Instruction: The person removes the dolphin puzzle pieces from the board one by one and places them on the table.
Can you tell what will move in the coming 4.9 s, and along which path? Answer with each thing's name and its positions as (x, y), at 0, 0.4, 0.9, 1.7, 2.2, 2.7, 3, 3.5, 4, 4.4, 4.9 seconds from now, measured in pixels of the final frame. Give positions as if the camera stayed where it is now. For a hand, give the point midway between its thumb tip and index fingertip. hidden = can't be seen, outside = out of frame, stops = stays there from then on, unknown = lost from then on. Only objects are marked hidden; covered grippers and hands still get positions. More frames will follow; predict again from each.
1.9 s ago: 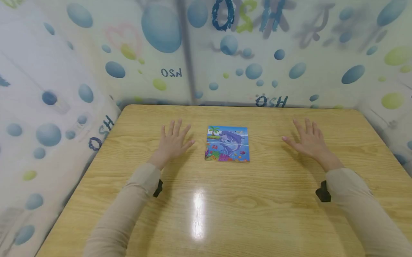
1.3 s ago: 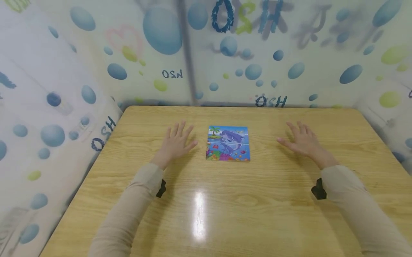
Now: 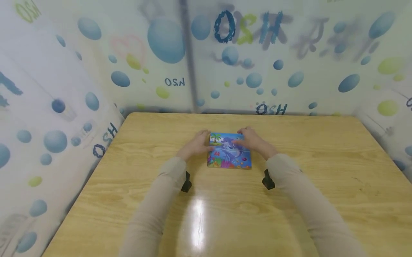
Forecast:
palm tree corner puzzle piece: (216, 138) (216, 138) (215, 139) (215, 139) (216, 138) (224, 137) (237, 138) (251, 138) (257, 139) stops
right hand: (231, 138) (222, 139) (216, 140) (214, 141) (214, 139) (223, 134) (235, 135) (250, 135) (256, 137) (256, 138) (254, 134)

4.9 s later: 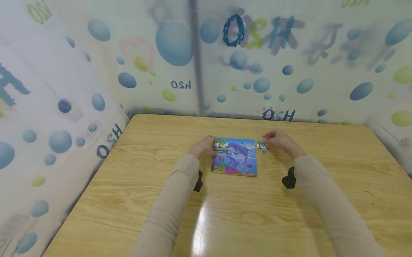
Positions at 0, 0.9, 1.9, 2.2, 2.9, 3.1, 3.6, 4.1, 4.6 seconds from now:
puzzle piece with sky and dolphin head: (235, 144) (235, 144) (233, 144) (234, 143) (246, 141) (253, 141) (270, 142) (280, 145) (280, 147)
right hand: (260, 139) (231, 145) (231, 144) (233, 142) (245, 139) (252, 138) (269, 138) (281, 141) (281, 144)

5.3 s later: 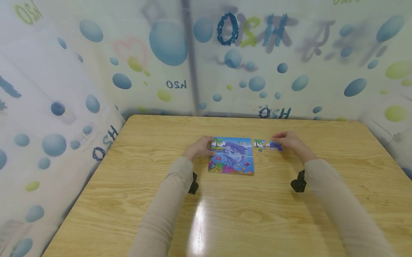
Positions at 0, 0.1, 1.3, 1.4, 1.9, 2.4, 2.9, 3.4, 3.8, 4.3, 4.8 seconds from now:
corner puzzle piece with sky and clouds: (245, 144) (245, 144) (245, 144) (245, 144) (243, 144) (243, 142) (245, 142) (257, 142) (271, 142) (287, 143) (294, 146)
right hand: (270, 138) (267, 138) (240, 144) (240, 145) (240, 145) (239, 141) (242, 140) (254, 139) (269, 138) (286, 138) (294, 143)

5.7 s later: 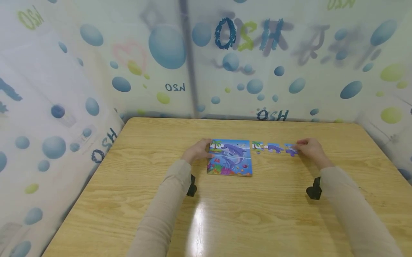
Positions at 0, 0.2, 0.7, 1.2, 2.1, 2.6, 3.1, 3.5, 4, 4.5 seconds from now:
puzzle piece with shore and blue water: (216, 156) (216, 156) (216, 156) (216, 156) (216, 156) (216, 156) (215, 154) (216, 151) (220, 150) (240, 149)
right hand: (292, 144) (291, 141) (269, 137) (240, 140) (211, 152) (209, 154) (210, 154) (213, 154) (215, 153) (234, 151)

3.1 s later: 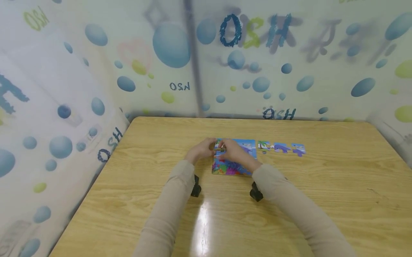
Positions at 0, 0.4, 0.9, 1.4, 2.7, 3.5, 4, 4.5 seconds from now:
puzzle piece with shore and blue water: (220, 153) (221, 151) (225, 150) (246, 149) (267, 158) stops
right hand: (215, 154) (218, 154) (220, 153) (240, 151) (266, 156) (260, 153) (242, 150) (230, 149)

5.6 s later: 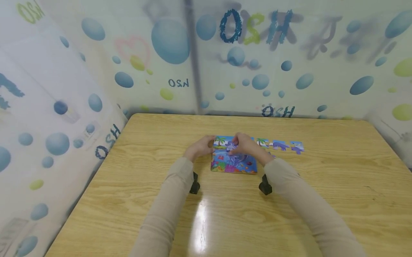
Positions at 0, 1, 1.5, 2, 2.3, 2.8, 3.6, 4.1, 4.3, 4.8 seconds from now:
puzzle piece with dolphin belly: (234, 152) (239, 149) (251, 146) (270, 148) (279, 153) (285, 158) (283, 161) (283, 161) (283, 161) hidden
right hand: (227, 148) (234, 144) (247, 144) (265, 145) (275, 147) (281, 153) (281, 151) (258, 148) (251, 147) (239, 148)

